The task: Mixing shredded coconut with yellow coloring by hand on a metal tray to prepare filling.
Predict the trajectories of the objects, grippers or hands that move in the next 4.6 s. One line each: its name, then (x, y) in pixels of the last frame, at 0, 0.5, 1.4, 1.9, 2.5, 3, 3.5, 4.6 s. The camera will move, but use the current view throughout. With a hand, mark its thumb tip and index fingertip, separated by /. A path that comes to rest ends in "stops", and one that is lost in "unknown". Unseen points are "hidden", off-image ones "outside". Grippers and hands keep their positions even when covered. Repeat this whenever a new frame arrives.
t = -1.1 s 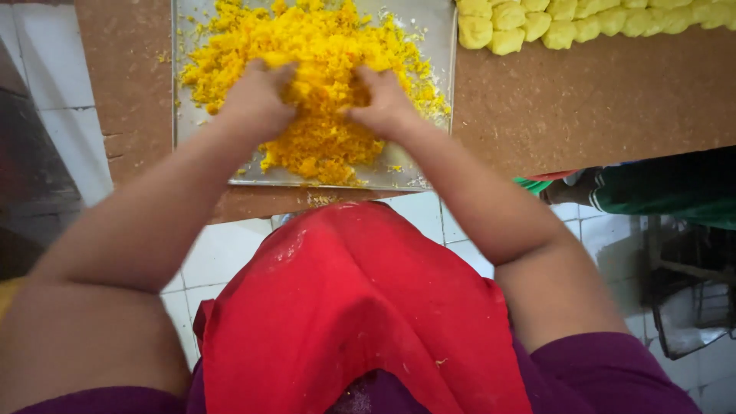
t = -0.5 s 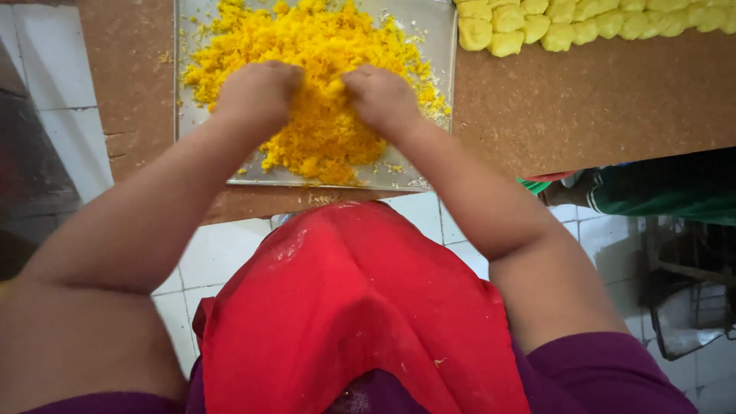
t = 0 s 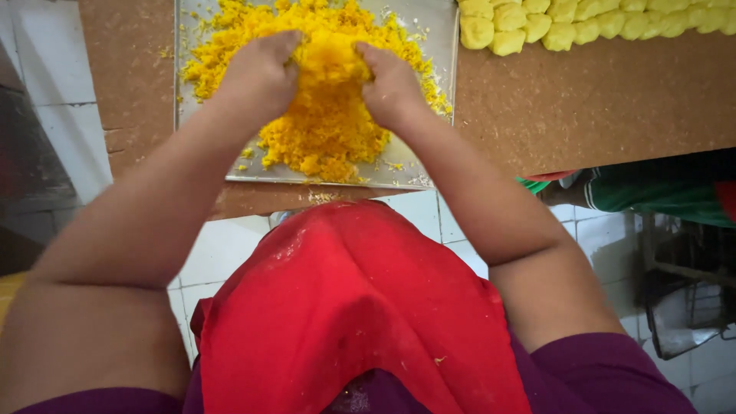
yellow shredded coconut: (320, 78) (311, 79) (319, 81) (312, 79) (314, 75) (313, 79) (311, 61) (309, 71)
left hand: (289, 67)/(300, 36) (279, 91)/(284, 78) (300, 65)/(306, 71) (291, 71)/(296, 35) (320, 110)/(304, 49) (302, 179)/(283, 111) (288, 68)/(286, 25) (329, 90)/(336, 89)
right hand: (371, 80)/(360, 42) (343, 76)/(343, 82) (384, 70)/(387, 83) (363, 69)/(352, 40) (353, 103)/(354, 63) (368, 175)/(369, 123) (358, 69)/(357, 25) (377, 116)/(368, 103)

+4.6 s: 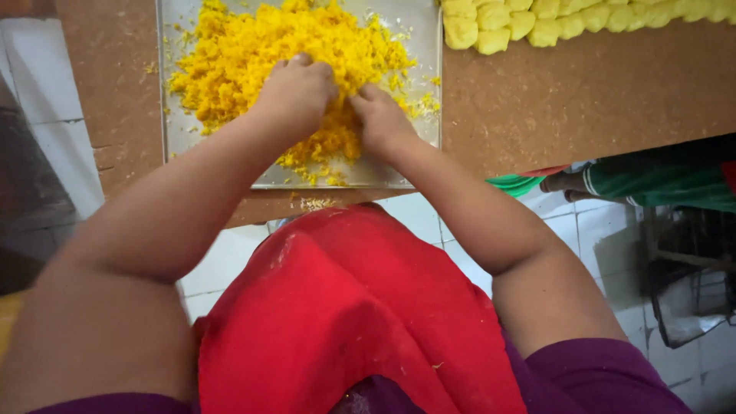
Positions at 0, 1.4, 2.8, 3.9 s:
yellow shredded coconut: (294, 80) (300, 87) (307, 96) (336, 107)
left hand: (315, 99)/(322, 97) (250, 93)/(296, 26) (235, 58)/(250, 29) (276, 78)/(278, 73)
right hand: (365, 122)/(355, 109) (367, 78)/(350, 54) (545, 328)/(547, 314) (528, 284)/(533, 281)

